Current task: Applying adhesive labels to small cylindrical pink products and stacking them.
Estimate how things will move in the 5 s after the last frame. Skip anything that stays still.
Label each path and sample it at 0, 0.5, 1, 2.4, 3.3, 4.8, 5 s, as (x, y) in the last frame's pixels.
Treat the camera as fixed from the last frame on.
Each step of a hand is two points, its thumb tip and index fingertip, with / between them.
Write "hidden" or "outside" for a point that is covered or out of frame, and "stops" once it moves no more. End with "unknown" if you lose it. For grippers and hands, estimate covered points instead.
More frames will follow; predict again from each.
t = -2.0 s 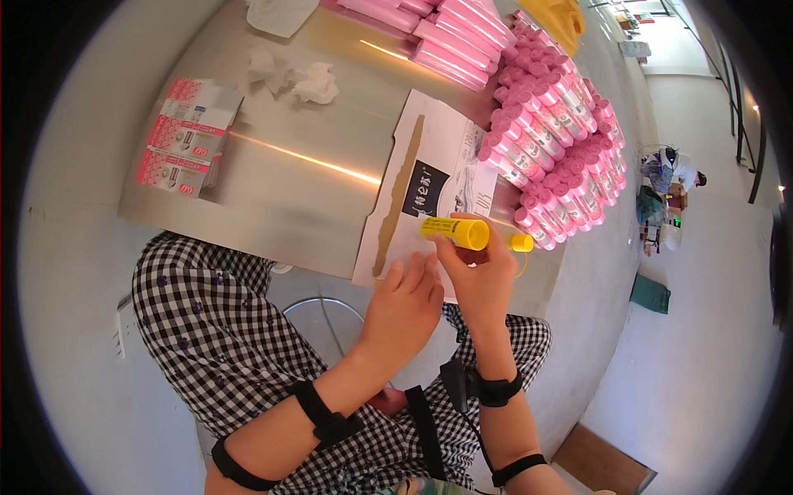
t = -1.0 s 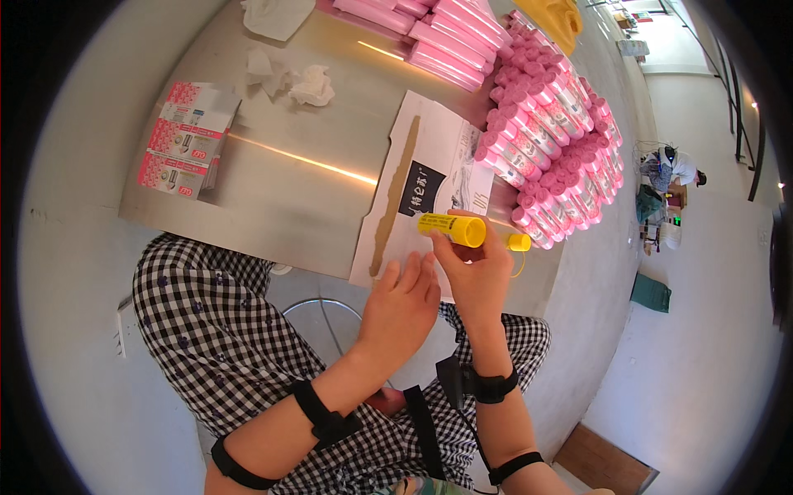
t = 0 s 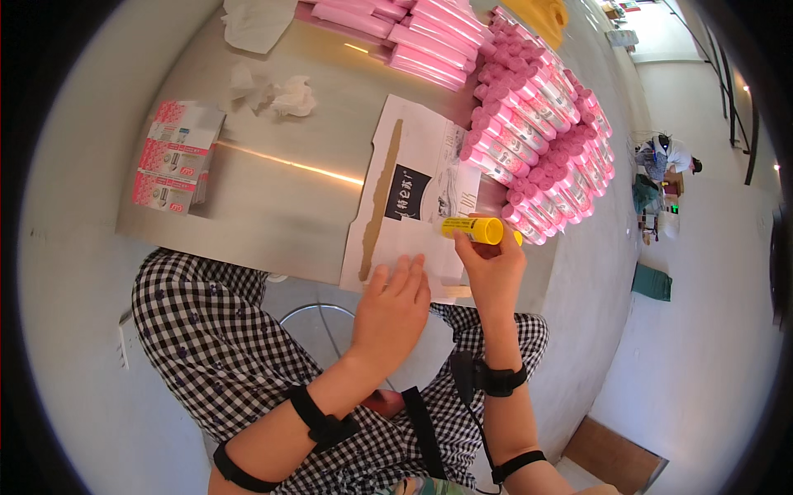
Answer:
yellow glue stick: (471, 229) (482, 232) (453, 232) (548, 272) (554, 305) (568, 274) (568, 274)
pink and silver label with white back: (414, 245) (424, 244) (414, 245) (418, 252) (421, 212) (435, 263) (435, 263)
pink and silver label with white back: hidden hidden hidden hidden hidden (219, 167) (167, 148)
left hand: (415, 300)/(420, 277) (415, 300)/(419, 276) (416, 298)/(418, 275) (408, 299)/(423, 276) (414, 184)/(413, 176) (262, 223)/(248, 207) (184, 180)/(165, 148)
right hand: (459, 233)/(472, 221) (471, 236)/(483, 222) (438, 238)/(452, 223) (541, 278)/(545, 259) (535, 300)/(542, 284) (520, 326)/(540, 324) (431, 342)/(436, 337)

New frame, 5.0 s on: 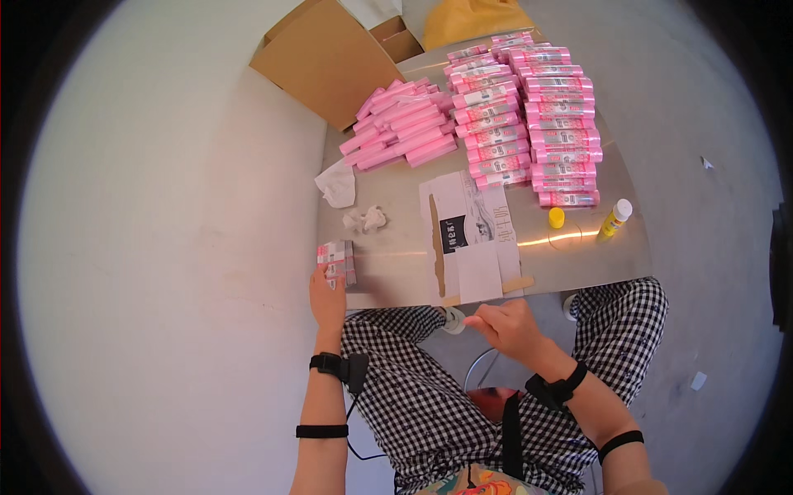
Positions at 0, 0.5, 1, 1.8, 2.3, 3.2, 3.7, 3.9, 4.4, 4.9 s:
pink cylindrical roll: hidden hidden (388, 140) (480, 367) (490, 449) (475, 464) (473, 443) (475, 407) (476, 289) (482, 274)
left hand: (340, 275)/(326, 265) (406, 205)/(399, 186) (407, 156)/(395, 143) (439, 376)/(432, 374) (463, 455)/(488, 428) (466, 468)/(471, 444) (462, 447)/(471, 429) (467, 413)/(474, 394) (463, 295)/(460, 285) (473, 276)/(466, 270)
right hand: (469, 322)/(477, 319) (493, 302)/(478, 289) (512, 277)/(509, 252) (499, 367)/(498, 326) (503, 469)/(516, 430) (504, 469)/(509, 456) (498, 467)/(540, 395) (489, 424)/(498, 376) (493, 287)/(494, 279) (500, 273)/(503, 257)

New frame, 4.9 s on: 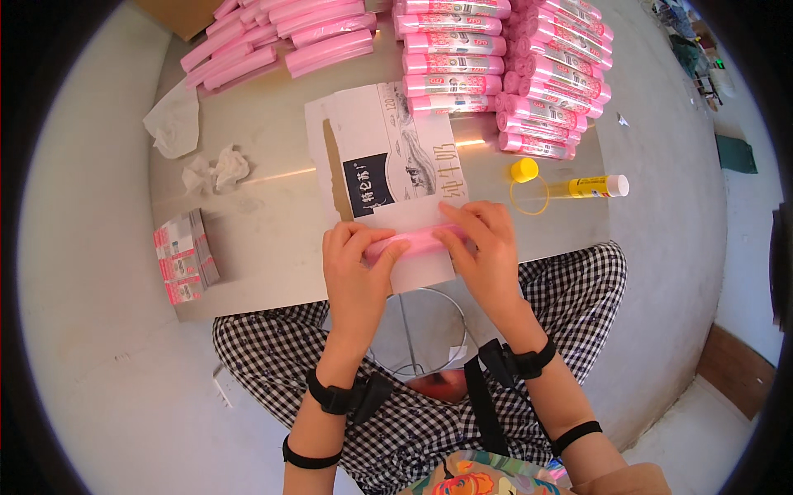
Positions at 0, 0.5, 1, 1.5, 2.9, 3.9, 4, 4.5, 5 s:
pink and silver label with white back: (415, 254) (414, 255) (414, 246) (418, 236) (401, 244) (401, 242) (403, 241) (421, 231) (401, 236)
left hand: (402, 247)/(388, 237) (400, 239)/(383, 238) (394, 248)/(386, 236) (391, 238)/(385, 233) (382, 264)/(376, 235) (374, 256)/(367, 225) (383, 264)/(381, 235) (398, 250)/(401, 232) (407, 284)/(397, 262)
right hand: (441, 240)/(446, 217) (449, 270)/(450, 264) (438, 231)/(442, 226) (466, 230)/(467, 209) (428, 256)/(422, 236) (427, 252)/(424, 233) (429, 251)/(424, 233) (521, 222)/(517, 185) (426, 250)/(416, 228)

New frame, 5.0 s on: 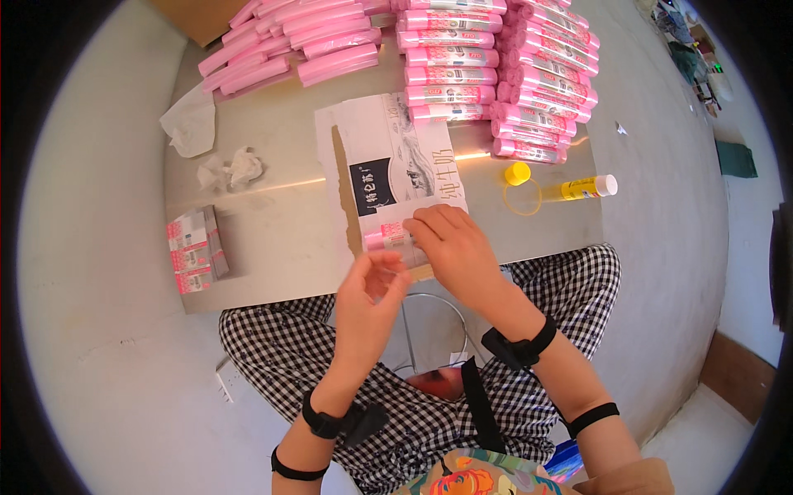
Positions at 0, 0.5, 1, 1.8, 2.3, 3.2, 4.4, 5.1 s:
pink and silver label with white back: (403, 234) (400, 224) (441, 322) outside outside outside outside outside
pink cylindrical roll: (406, 234) (402, 224) (449, 342) outside outside outside outside outside
left hand: (408, 279)/(399, 258) (376, 225)/(400, 223) (436, 346)/(430, 327) outside outside/(481, 488) outside/(473, 492) outside outside
right hand: (426, 248)/(417, 227) (431, 226)/(416, 208) (468, 375)/(450, 358) outside outside/(500, 494) outside outside outside

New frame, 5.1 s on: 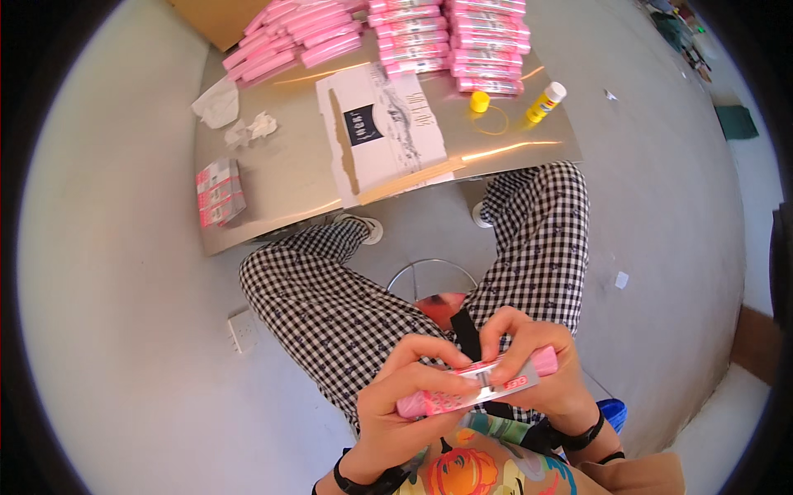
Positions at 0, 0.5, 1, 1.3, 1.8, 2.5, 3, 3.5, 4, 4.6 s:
pink and silver label with white back: (481, 384) (476, 380) (472, 384) (469, 383) (476, 385) (476, 381) (479, 374) (470, 368) (473, 369) (467, 348)
pink cylindrical roll: (480, 384) (474, 381) (470, 386) (466, 385) (475, 389) (475, 382) (478, 376) (472, 368) (474, 369) (464, 350)
left hand: (465, 406)/(466, 383) (471, 411)/(467, 388) (465, 416)/(464, 396) (462, 415)/(451, 391) (465, 416)/(462, 382) (469, 412)/(460, 377) (467, 420)/(455, 375) (422, 382)/(443, 330) (445, 386)/(450, 355) (442, 373)/(440, 346)
right hand: (489, 408)/(493, 385) (490, 404)/(499, 371) (485, 419)/(490, 374) (480, 418)/(486, 377) (489, 408)/(505, 367) (494, 396)/(497, 354) (498, 397)/(506, 353) (493, 391)/(502, 360) (495, 391)/(503, 358) (461, 374)/(492, 294)

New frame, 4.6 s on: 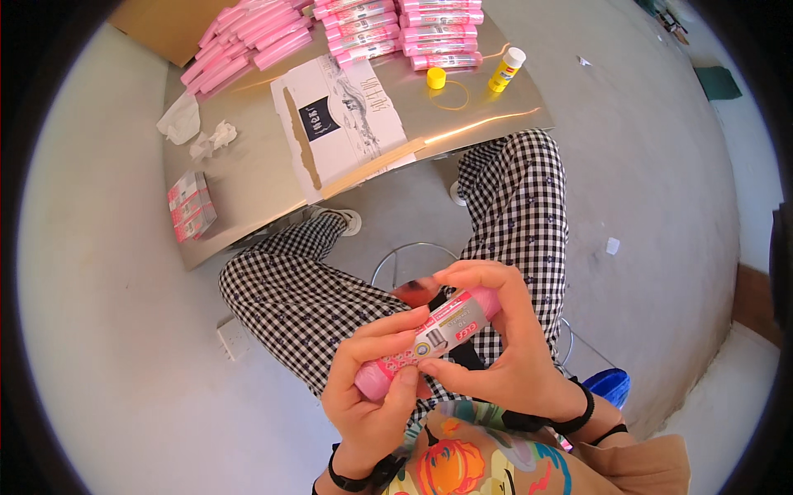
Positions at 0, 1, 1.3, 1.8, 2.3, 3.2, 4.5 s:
pink and silver label with white back: (432, 338) (415, 335) (429, 356) (435, 358) (448, 350) (444, 290) (375, 64)
pink cylindrical roll: (430, 340) (421, 333) (438, 352) (442, 357) (454, 347) (448, 288) (375, 64)
left hand: (410, 365)/(403, 338) (370, 347)/(385, 312) (382, 355)/(395, 321) (435, 366)/(418, 318) (408, 376)/(406, 308) (378, 312)/(388, 284) (260, 153)/(269, 146)
right hand: (430, 365)/(453, 278) (450, 368)/(438, 269) (450, 387)/(429, 332) (450, 392)/(428, 334) (459, 384)/(444, 323) (462, 319)/(443, 257) (373, 72)/(371, 58)

